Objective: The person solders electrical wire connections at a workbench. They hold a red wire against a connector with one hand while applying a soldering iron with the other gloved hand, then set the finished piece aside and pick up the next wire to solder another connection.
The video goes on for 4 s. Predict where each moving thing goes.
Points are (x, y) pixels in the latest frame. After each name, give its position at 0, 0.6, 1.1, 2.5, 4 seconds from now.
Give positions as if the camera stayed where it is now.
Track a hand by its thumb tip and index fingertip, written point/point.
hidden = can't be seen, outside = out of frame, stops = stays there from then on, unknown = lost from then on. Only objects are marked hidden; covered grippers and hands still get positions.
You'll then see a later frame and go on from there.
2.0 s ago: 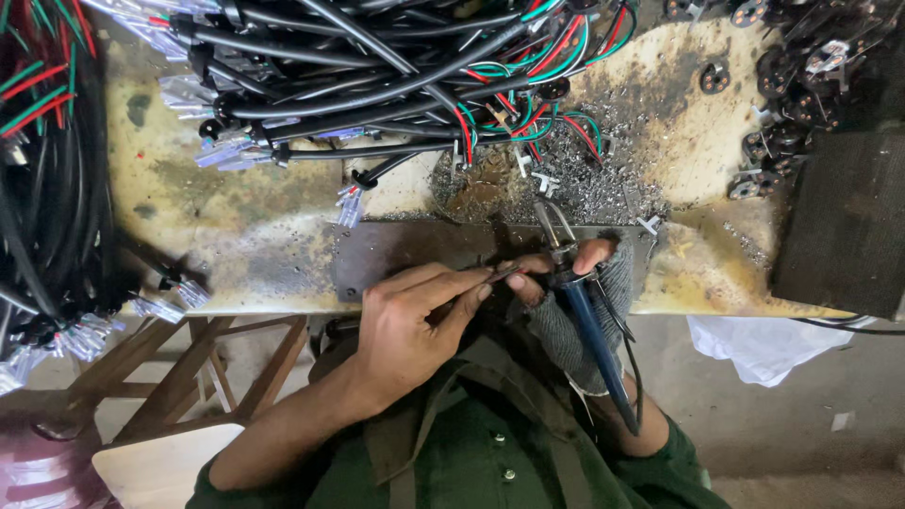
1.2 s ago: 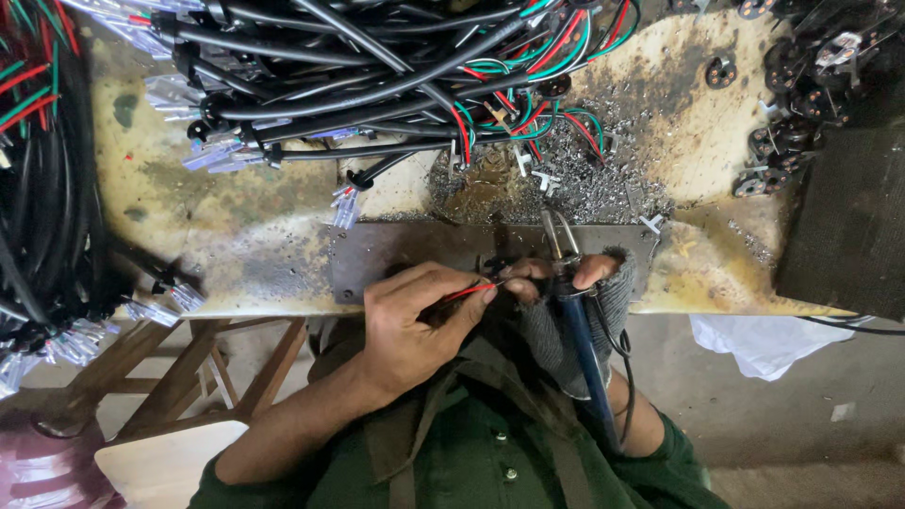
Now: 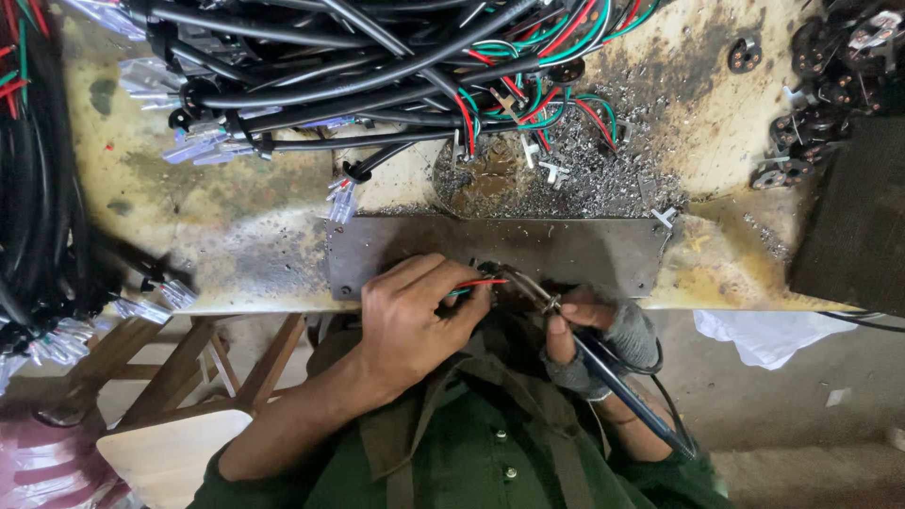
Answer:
blue-handled soldering iron: (590, 353) (597, 366) (587, 379) (565, 330) (540, 330)
right hand: (557, 310)/(575, 301) (572, 303)/(586, 312) (545, 334)/(560, 340) (503, 288)/(529, 278) (497, 310)/(528, 287)

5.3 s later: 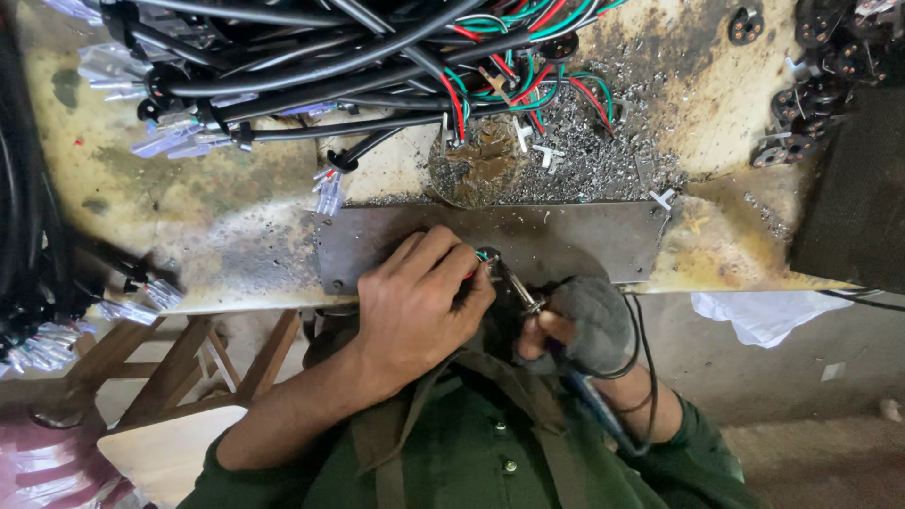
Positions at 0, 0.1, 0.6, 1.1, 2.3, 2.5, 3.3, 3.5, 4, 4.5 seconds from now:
blue-handled soldering iron: (568, 365) (587, 352) (608, 344) (570, 373) (777, 127) (778, 104) (587, 303) (588, 297) (574, 288) (575, 283)
black cable with red and green wires: (470, 276) (467, 277) (468, 279) (472, 281) (468, 276) (469, 277) (470, 277) (470, 279) (472, 275) (374, 286)
round black connector: (488, 257) (488, 257) (488, 257) (488, 257) (488, 257) (488, 257) (488, 257) (488, 257) (488, 253) (470, 263)
round black connector: (745, 25) (745, 25) (745, 25) (745, 25) (745, 25) (733, 52) (525, 259) (512, 258) (520, 261) (495, 262)
left hand: (485, 269)/(470, 268) (484, 268)/(469, 269) (486, 270)/(471, 274) (489, 269)/(474, 273) (486, 261)/(469, 266) (488, 262)/(470, 269) (487, 264)/(468, 271) (485, 265)/(469, 272) (484, 266)/(467, 269) (321, 319)/(291, 298)
right hand: (524, 323)/(547, 320) (553, 300)/(569, 294) (545, 315)/(562, 308) (547, 327)/(558, 327) (725, 85)/(826, 34) (702, 73)/(789, 18) (522, 268)/(571, 255) (516, 266)/(576, 245) (507, 262)/(561, 243) (503, 251)/(564, 228)

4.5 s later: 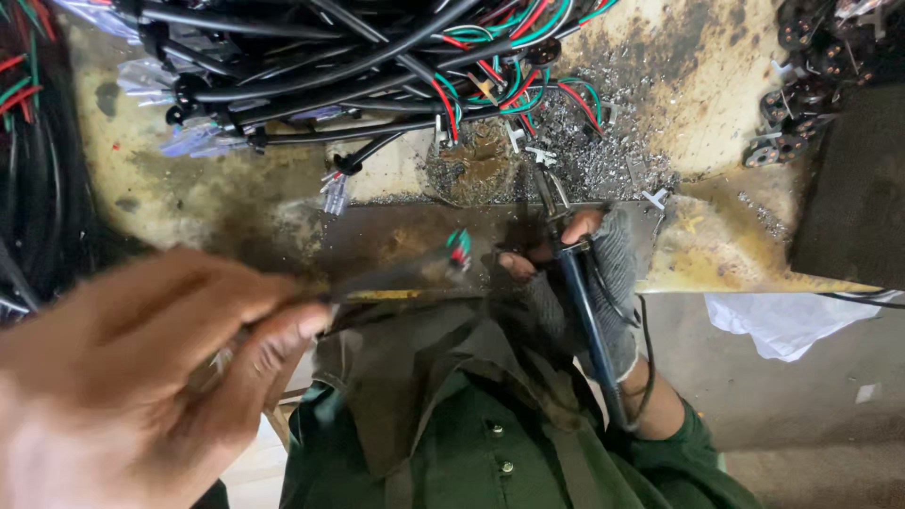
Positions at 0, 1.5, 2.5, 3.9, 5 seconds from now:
blue-handled soldering iron: (577, 286) (597, 313) (582, 299) (584, 303) (600, 352)
black cable with red and green wires: hidden hidden (467, 295) (461, 277) (468, 272)
left hand: (324, 307)/(297, 289) (177, 309)/(143, 270) (475, 310)/(465, 300) (486, 272)/(474, 261) (483, 275)/(470, 261)
right hand: (506, 255)/(565, 231) (545, 310)/(569, 275) (511, 271)/(562, 250) (511, 272)/(523, 272) (557, 308)/(575, 304)

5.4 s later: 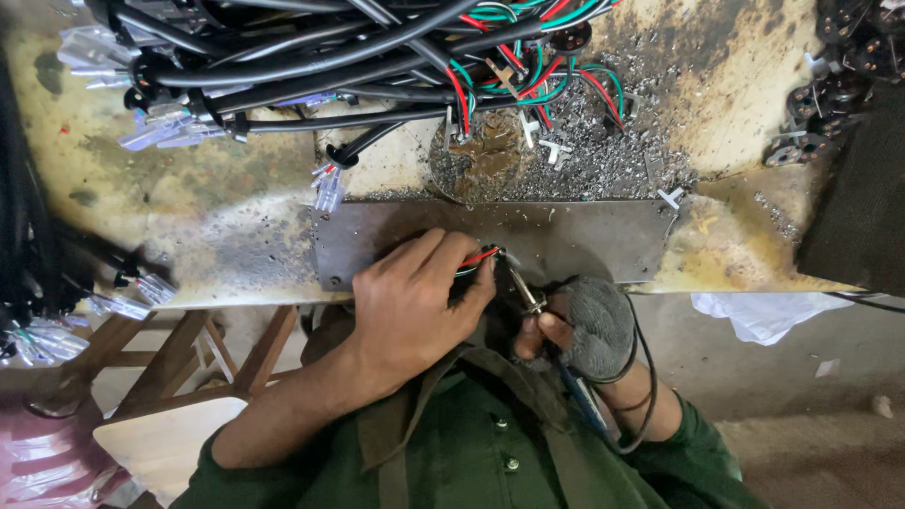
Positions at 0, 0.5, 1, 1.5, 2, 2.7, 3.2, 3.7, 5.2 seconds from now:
blue-handled soldering iron: (568, 365) (572, 362) (577, 365) (570, 370) (588, 342) (577, 298) (576, 296) (569, 305) (572, 345)
black cable with red and green wires: (470, 266) (474, 268) (473, 268) (473, 267) (477, 268) (468, 269) (459, 270) (413, 227) (448, 279)
left hand: (489, 263)/(471, 257) (494, 267)/(475, 261) (495, 264)/(477, 259) (494, 264)/(476, 258) (492, 263)/(477, 256) (480, 272)/(470, 254) (481, 263)/(473, 255) (438, 213)/(428, 224) (468, 267)/(451, 271)
right hand: (551, 312)/(558, 318) (555, 319)/(564, 311) (570, 325)/(576, 337) (543, 327)/(544, 331) (553, 307)/(559, 291) (500, 261)/(523, 257) (496, 256)/(514, 256) (489, 270)/(513, 269) (519, 306)/(539, 286)

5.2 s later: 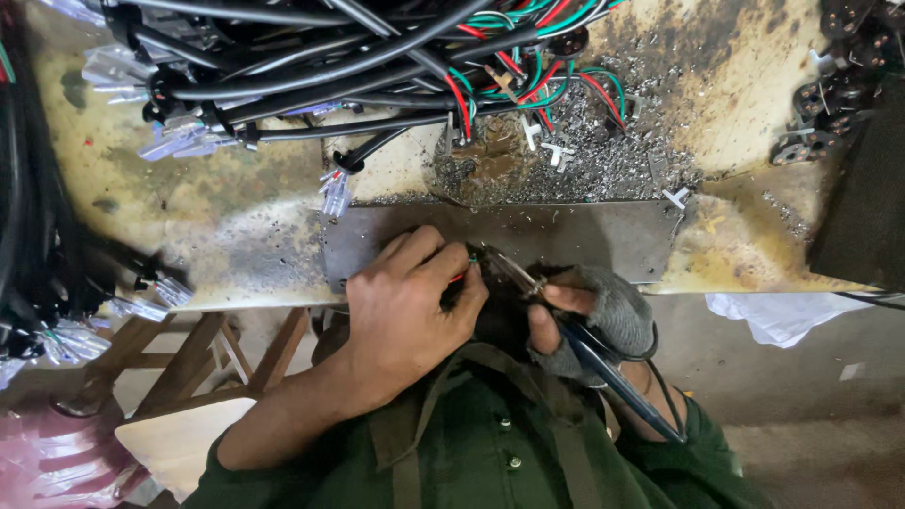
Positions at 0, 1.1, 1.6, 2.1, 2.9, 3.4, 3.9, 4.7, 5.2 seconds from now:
blue-handled soldering iron: (580, 346) (574, 363) (603, 361) (578, 365) (763, 203) (800, 86) (644, 248) (648, 284) (573, 347)
black cable with red and green wires: (455, 281) (463, 281) (462, 282) (460, 281) (455, 277) (454, 274) (452, 273) (455, 274) (414, 282)
round black connector: (475, 256) (475, 256) (475, 256) (475, 256) (475, 256) (475, 256) (475, 256) (475, 256) (437, 256)
round black connector: hidden hidden hidden hidden hidden hidden (610, 183) (597, 222) (505, 277)
left hand: (474, 269)/(458, 273) (485, 268)/(465, 274) (484, 268)/(462, 277) (482, 269)/(460, 276) (474, 261)/(457, 264) (474, 258)/(453, 267) (473, 256)/(453, 263) (473, 259)/(454, 265) (435, 265)/(417, 275)
right hand: (527, 308)/(546, 288) (543, 317)/(552, 311) (549, 312)/(563, 311) (547, 314)/(552, 312) (752, 128)/(782, 123) outside (620, 185)/(648, 185) (614, 242)/(640, 220) (555, 255)/(593, 263)

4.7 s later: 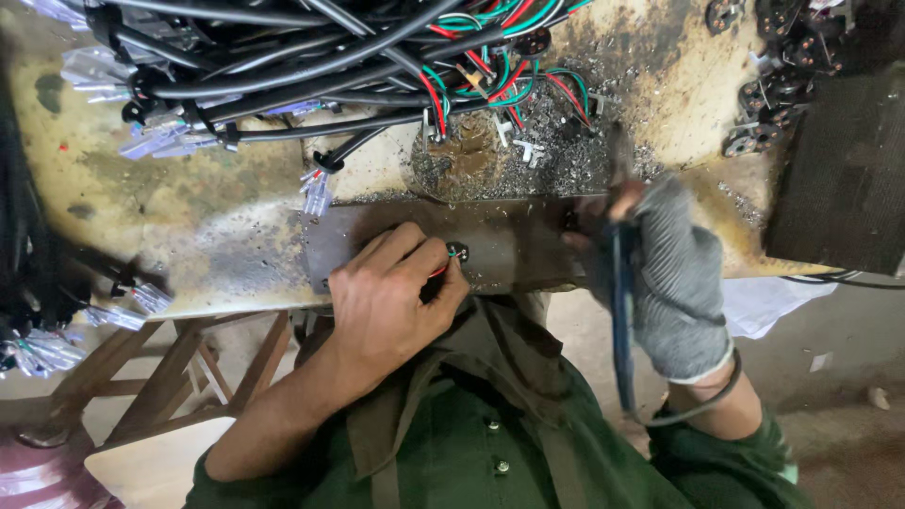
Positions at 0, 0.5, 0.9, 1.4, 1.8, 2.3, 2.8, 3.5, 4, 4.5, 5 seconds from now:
blue-handled soldering iron: (622, 276) (555, 342) (516, 325) (622, 268) (548, 324) (541, 278) (573, 301) (562, 287) (555, 288) (554, 294) (570, 297)
black cable with red and green wires: (437, 273) (397, 282) (388, 283) (390, 283) (390, 284) (392, 282) (470, 280) (360, 317) outside stops
round black connector: (457, 253) (419, 254) (412, 253) (408, 258) (412, 256) (414, 258) (484, 249) (439, 281) hidden hidden hidden
round black connector: (571, 219) (486, 277) (468, 264) (576, 201) (496, 261) (497, 216) (512, 253) (507, 247) (506, 232) (489, 239) (489, 239)
left hand: (454, 260)/(436, 266) (418, 267)/(400, 277) (407, 266)/(388, 278) (409, 270)/(394, 279) (409, 268)/(392, 279) (410, 271)/(391, 282) (484, 265)/(471, 268) (391, 311)/(378, 283) (97, 215)/(13, 177) (28, 361)/outside (478, 298)/(469, 283)
right hand: (588, 238)/(611, 216) (533, 255)/(570, 259) (507, 273)/(528, 244) (575, 210)/(699, 190) (498, 275)/(512, 284) (494, 217)/(540, 223) (501, 256)/(558, 243) (498, 249)/(556, 238) (494, 243)/(551, 236) (504, 255)/(550, 248) (497, 273)/(548, 252)

